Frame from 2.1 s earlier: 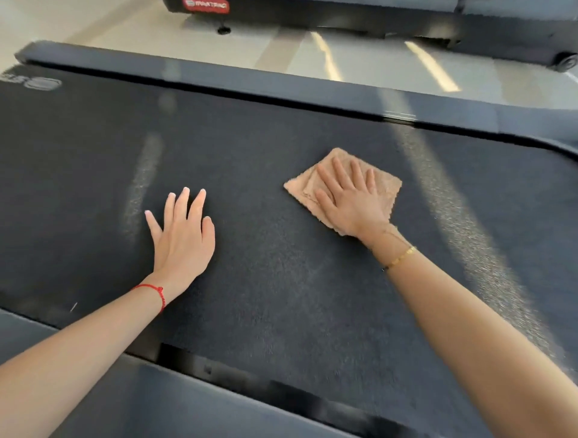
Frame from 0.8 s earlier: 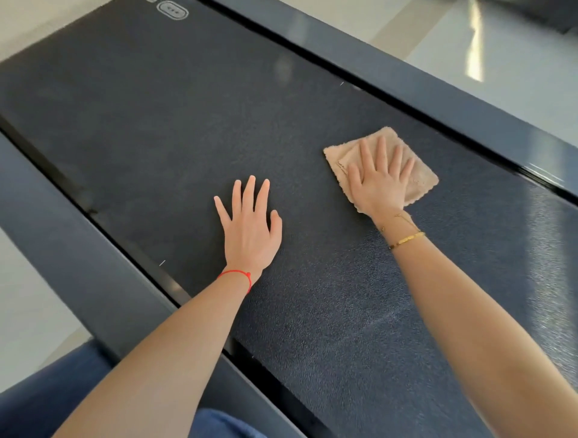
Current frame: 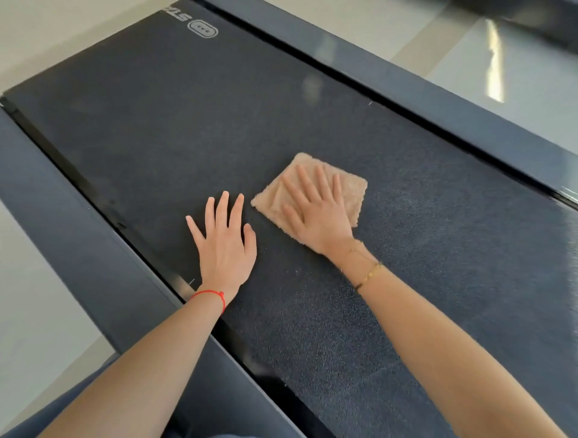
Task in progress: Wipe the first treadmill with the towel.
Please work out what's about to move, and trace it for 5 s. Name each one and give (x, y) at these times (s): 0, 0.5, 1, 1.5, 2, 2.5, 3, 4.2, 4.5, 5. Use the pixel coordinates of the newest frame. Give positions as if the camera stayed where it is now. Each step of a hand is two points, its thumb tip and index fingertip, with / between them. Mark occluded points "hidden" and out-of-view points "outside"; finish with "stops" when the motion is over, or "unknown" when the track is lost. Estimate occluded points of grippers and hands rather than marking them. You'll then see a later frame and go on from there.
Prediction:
beige towel: (311, 199) (368, 178) (370, 219) (335, 277) (334, 243) (257, 220) (231, 182) (198, 121) (156, 109) (221, 83)
left hand: (244, 226)/(237, 197) (245, 226)/(237, 197) (245, 226)/(238, 198) (241, 249)/(236, 219) (240, 248)/(236, 217) (155, 215)/(155, 187) (109, 187)/(107, 161) (106, 156)/(97, 134) stops
right hand: (289, 206)/(290, 179) (344, 176)/(355, 153) (350, 224)/(353, 194) (312, 293)/(307, 256) (307, 249)/(312, 217) (231, 218)/(243, 189) (207, 178)/(219, 154) (178, 125)/(181, 103) (133, 113)/(136, 95) (196, 79)/(206, 64)

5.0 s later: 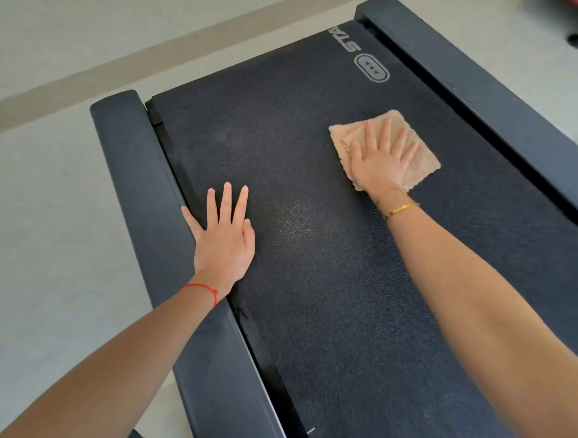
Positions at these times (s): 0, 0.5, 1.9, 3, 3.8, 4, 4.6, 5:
beige towel: (383, 154) (383, 180) (413, 218) (340, 111) (325, 92) (300, 110) (303, 158) (358, 162)
left hand: (243, 221)/(240, 189) (243, 222)/(240, 191) (247, 221)/(244, 190) (235, 123)/(233, 98) stops
right hand: (357, 145)/(371, 125) (360, 181)/(369, 155) (389, 210)/(407, 186) (319, 102)/(330, 84) (303, 84)/(316, 67) (279, 109)/(288, 88) (281, 159)/(294, 137) (336, 152)/(358, 136)

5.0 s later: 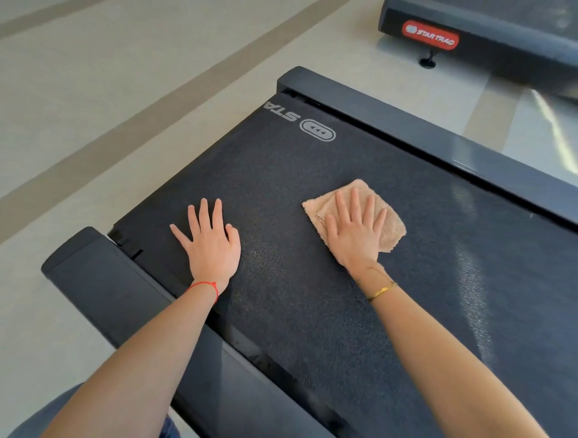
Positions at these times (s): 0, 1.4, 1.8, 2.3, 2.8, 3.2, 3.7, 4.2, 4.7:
beige towel: (354, 218) (406, 264) (428, 218) (415, 227) (334, 194) (427, 209) (387, 302) (370, 273) (436, 382)
left hand: (226, 226)/(215, 201) (302, 247)/(301, 220) (302, 247)/(301, 219) (302, 247)/(300, 219) (302, 247)/(299, 220) (303, 245)/(301, 220) (302, 248)/(301, 222) (301, 251)/(301, 225) (311, 297)/(311, 265)
right hand: (332, 216)/(341, 194) (382, 264)/(391, 238) (406, 207)/(421, 190) (396, 224)/(405, 203) (315, 200)/(316, 178) (406, 203)/(416, 185) (368, 312)/(367, 276) (345, 278)/(350, 247) (412, 383)/(414, 337)

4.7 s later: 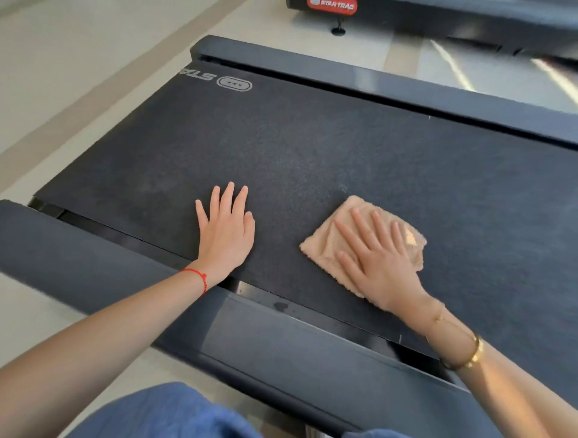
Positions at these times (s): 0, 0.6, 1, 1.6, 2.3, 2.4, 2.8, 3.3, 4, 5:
beige towel: (363, 247) (377, 250) (335, 230) (330, 181) (291, 123) (269, 129) (290, 131) (236, 121) (317, 173) (311, 242)
left hand: (245, 212)/(241, 186) (245, 214)/(241, 188) (245, 215)/(241, 189) (245, 212)/(239, 187) (231, 198)/(221, 173) (232, 197)/(222, 173) (232, 196)/(221, 173) (232, 195)/(221, 172) (231, 197)/(223, 172) (248, 227)/(244, 202)
right hand: (342, 251)/(341, 220) (355, 254)/(358, 222) (311, 236)/(313, 206) (306, 183)/(309, 159) (270, 123)/(273, 107) (249, 131)/(248, 114) (271, 132)/(273, 115) (216, 125)/(213, 109) (295, 176)/(296, 153) (300, 255)/(316, 205)

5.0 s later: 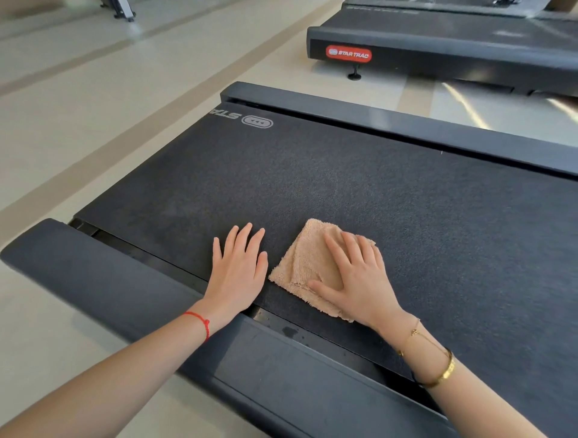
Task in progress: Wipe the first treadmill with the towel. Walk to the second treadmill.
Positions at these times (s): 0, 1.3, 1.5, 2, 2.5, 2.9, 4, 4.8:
beige towel: (322, 268) (262, 229) (224, 192) outside hidden hidden hidden outside
left hand: (261, 251)/(260, 227) (205, 235)/(209, 222) (147, 206)/(153, 196) unknown
right hand: (310, 280)/(328, 232) (262, 223)/(269, 210) (222, 186)/(232, 174) outside unknown

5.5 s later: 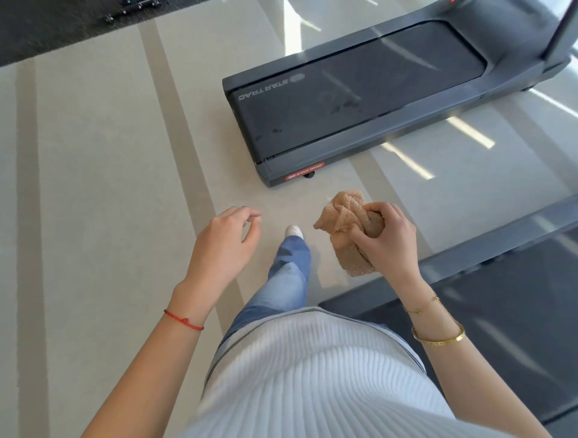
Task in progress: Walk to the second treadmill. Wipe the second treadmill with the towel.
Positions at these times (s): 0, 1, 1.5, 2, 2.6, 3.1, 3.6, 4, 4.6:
beige towel: (350, 230) (312, 16) (282, 50) (273, 117) (278, 117) (281, 124) (262, 128) (263, 125) (270, 121)
left hand: (252, 217)/(257, 215) (262, 9)/(263, 14) (256, 63)/(254, 65) (263, 131)/(261, 130) (269, 142)/(262, 140) (274, 146)/(265, 142) (270, 149)/(260, 148) stops
right hand: (352, 228)/(361, 214) (313, 14)/(315, 6) (282, 48)/(281, 43) (273, 116)/(272, 112) (273, 123)/(265, 116) (277, 126)/(268, 122) (260, 131)/(251, 126) (260, 128)/(251, 124) (267, 124)/(259, 118)

